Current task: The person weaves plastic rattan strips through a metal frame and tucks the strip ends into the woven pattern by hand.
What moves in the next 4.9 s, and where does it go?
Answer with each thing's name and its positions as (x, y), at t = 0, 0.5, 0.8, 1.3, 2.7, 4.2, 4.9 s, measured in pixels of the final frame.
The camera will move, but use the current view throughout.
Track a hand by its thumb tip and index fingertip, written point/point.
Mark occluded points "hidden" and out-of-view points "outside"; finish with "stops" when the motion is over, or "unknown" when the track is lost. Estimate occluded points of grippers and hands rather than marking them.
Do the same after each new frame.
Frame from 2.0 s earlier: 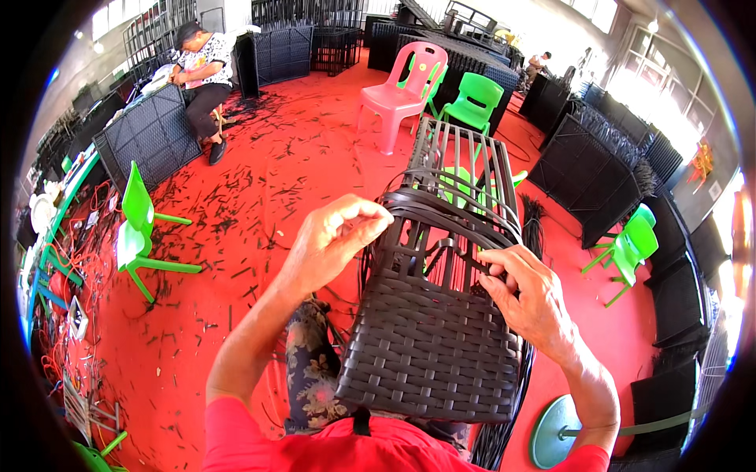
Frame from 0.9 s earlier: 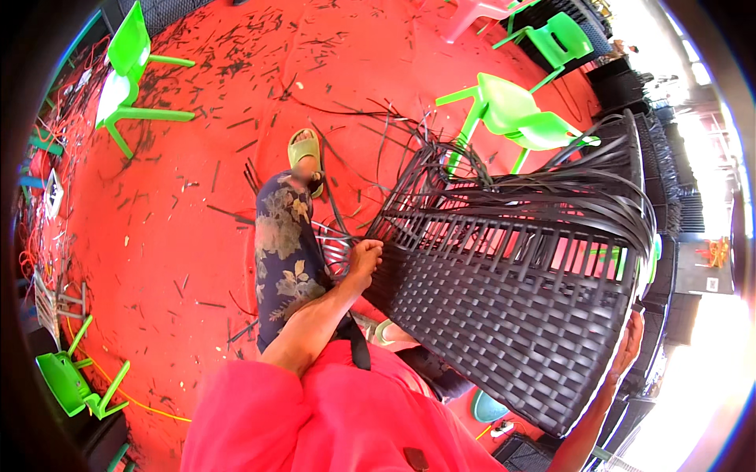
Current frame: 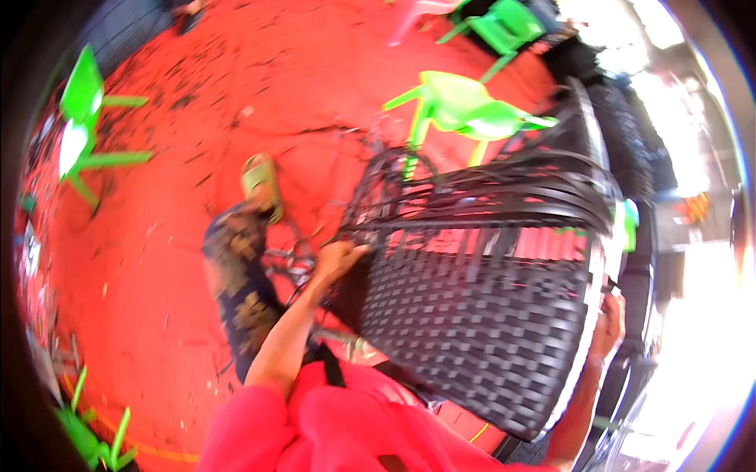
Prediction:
partly woven black rattan metal frame: (478, 260) (464, 224) (498, 214) (507, 222) (474, 215) (435, 190) (590, 292)
black plastic rattan strip: hidden hidden hidden hidden hidden (321, 40) (599, 330)
left hand: (365, 246)/(350, 255) (312, 255)/(301, 259) (318, 198)/(320, 197) (458, 269)/(455, 208) (378, 219)/(397, 199) unknown
right hand: (596, 313)/(602, 293) (553, 291)/(571, 260) (531, 284)/(555, 239) (527, 294)/(555, 249) (551, 302)/(541, 262) (507, 278)/(509, 262) (633, 310)/(637, 281)

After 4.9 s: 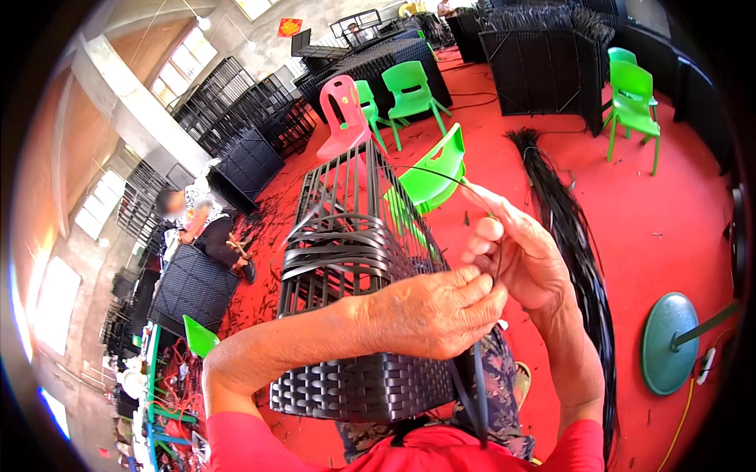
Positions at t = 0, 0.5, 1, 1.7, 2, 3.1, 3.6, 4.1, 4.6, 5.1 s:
partly woven black rattan metal frame: (360, 277) (360, 277) (360, 277) (360, 277) (360, 277) (369, 288) (354, 294) (348, 297) (341, 305) (338, 306)
black plastic rattan strip: (494, 274) (533, 266) (571, 256) (455, 268) (416, 264) (405, 275) (398, 279) (391, 284) (407, 279) (404, 274)
left hand: (462, 325)/(490, 302) (429, 336)/(448, 319) (408, 256)/(426, 249) (412, 247)/(425, 220) (407, 262)/(416, 257) (367, 278)/(366, 266) (371, 281)/(370, 264) (369, 279)/(372, 268) (375, 274)/(372, 269) (379, 270)/(373, 270)
right hand: (516, 205)/(472, 190) (613, 234)/(611, 229) (695, 284)/(696, 280) (489, 275)/(477, 269) (442, 278)/(431, 270) (435, 280)/(429, 266) (430, 278)/(425, 267) (414, 282)/(412, 272) (428, 284)/(430, 277) (425, 274)/(425, 266)

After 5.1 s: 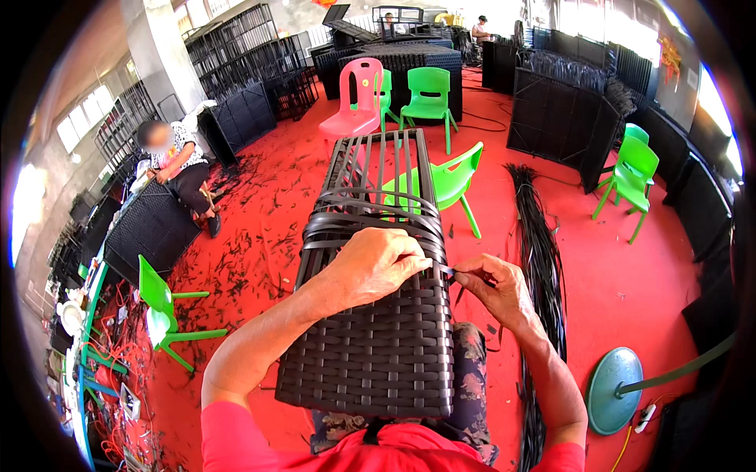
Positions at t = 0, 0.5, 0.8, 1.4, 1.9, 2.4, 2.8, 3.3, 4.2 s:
partly woven black rattan metal frame: (376, 289) (394, 282) (391, 285) (375, 277) (372, 280) (364, 286) (349, 284) (354, 279) (346, 278)
black plastic rattan strip: (444, 270) (431, 266) (432, 265) (376, 265) (420, 268) (411, 268) (351, 268) (376, 269) (354, 267)
left hand: (430, 260)/(415, 259) (417, 244)/(409, 263) (428, 251)/(408, 266) (355, 250)/(341, 266) (386, 279)/(393, 267) (391, 266)/(386, 262) (328, 266)/(332, 266) (354, 265)/(358, 260) (331, 263)/(337, 252)
right hand: (460, 275)/(461, 267) (447, 273)/(443, 264) (447, 275)/(443, 266) (398, 264)/(402, 264) (437, 265)/(455, 270) (428, 254)/(438, 256) (368, 265)/(379, 270) (390, 263)/(401, 263) (361, 261)/(378, 268)

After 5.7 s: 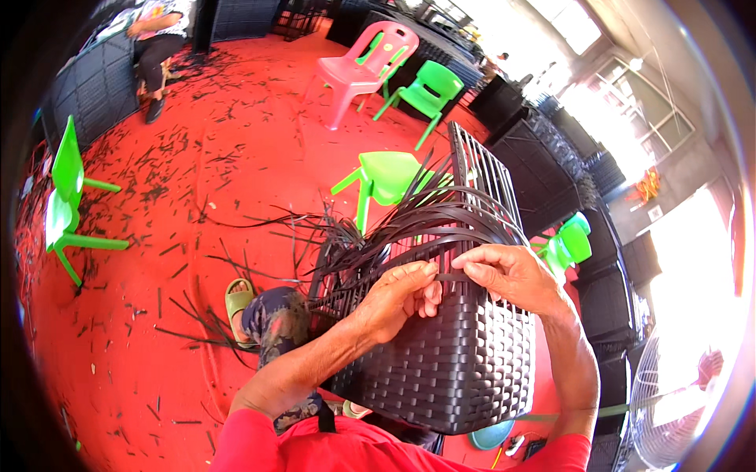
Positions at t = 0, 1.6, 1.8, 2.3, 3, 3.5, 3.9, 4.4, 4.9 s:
partly woven black rattan metal frame: (443, 289) (487, 306) (486, 307) (470, 305) (461, 310) (454, 307) (450, 302) (449, 307) (443, 308)
black plastic rattan strip: (450, 277) (524, 305) (522, 302) (493, 309) (507, 308) (478, 312) (482, 318) (457, 317) (440, 322)
left hand: (428, 259)/(429, 288) (523, 304)/(518, 305) (517, 299)/(511, 303) (483, 302)/(479, 309) (499, 307)/(491, 314) (461, 307)/(465, 316) (476, 315)/(479, 316) (435, 318)/(430, 323) (429, 315)/(428, 319)
right hand: (468, 263)/(455, 261) (534, 299)/(537, 303) (535, 299)/(538, 300) (513, 303)/(518, 305) (520, 303)/(522, 303) (493, 310)/(497, 312) (494, 311)/(496, 313) (486, 299)/(489, 298) (452, 318)/(459, 324)

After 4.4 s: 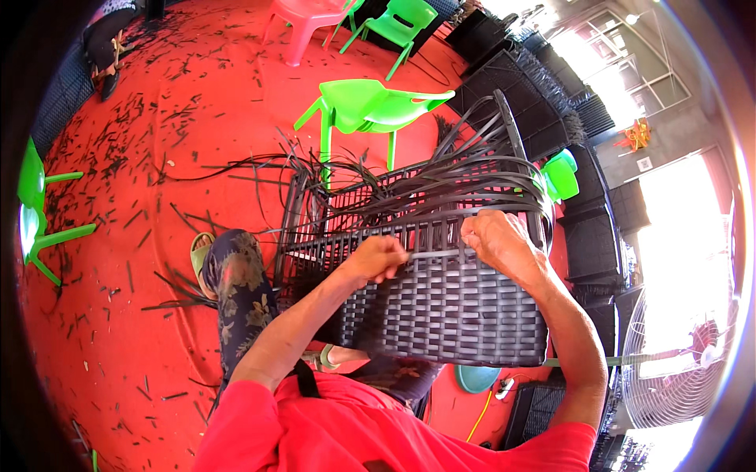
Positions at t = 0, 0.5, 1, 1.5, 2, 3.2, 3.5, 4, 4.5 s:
partly woven black rattan metal frame: (425, 242) (418, 243) (419, 244) (419, 245) (417, 246) (412, 249) (411, 250) stops
black plastic rattan strip: (435, 254) (415, 259) (443, 252) (445, 253) (406, 258) (419, 256) (420, 257) (410, 254) (379, 256)
left hand: (410, 255)/(405, 262) (402, 252)/(402, 257) (425, 242)/(428, 238) (434, 256)/(443, 250) (387, 252)/(387, 259) (405, 256)/(415, 247) (407, 260)/(418, 249) (397, 248)/(398, 254) (366, 249)/(368, 254)
right hand: (469, 232)/(472, 231) (429, 255)/(437, 262) (461, 249)/(469, 249) (464, 250)/(470, 250) (426, 246)/(430, 246) (428, 253)/(439, 252) (431, 255)/(438, 253) (422, 246)/(429, 243) (390, 253)/(396, 258)

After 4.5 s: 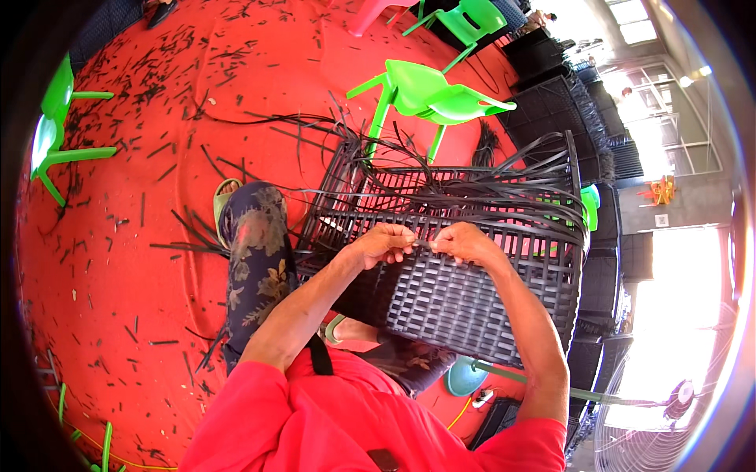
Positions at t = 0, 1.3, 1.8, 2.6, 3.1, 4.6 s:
black plastic rattan strip: (423, 244) (410, 244) (396, 240) (417, 248) (412, 247) (392, 241)
left hand: (411, 234)/(412, 240) (382, 235)/(377, 237) (389, 228)/(387, 232) (404, 238)/(404, 246) (404, 240)/(407, 241) (384, 242)/(390, 241)
right hand: (436, 244)/(439, 250) (440, 226)/(439, 230) (405, 237)/(410, 242) (434, 248)/(441, 249) (425, 246)/(434, 250) (397, 236)/(405, 245)

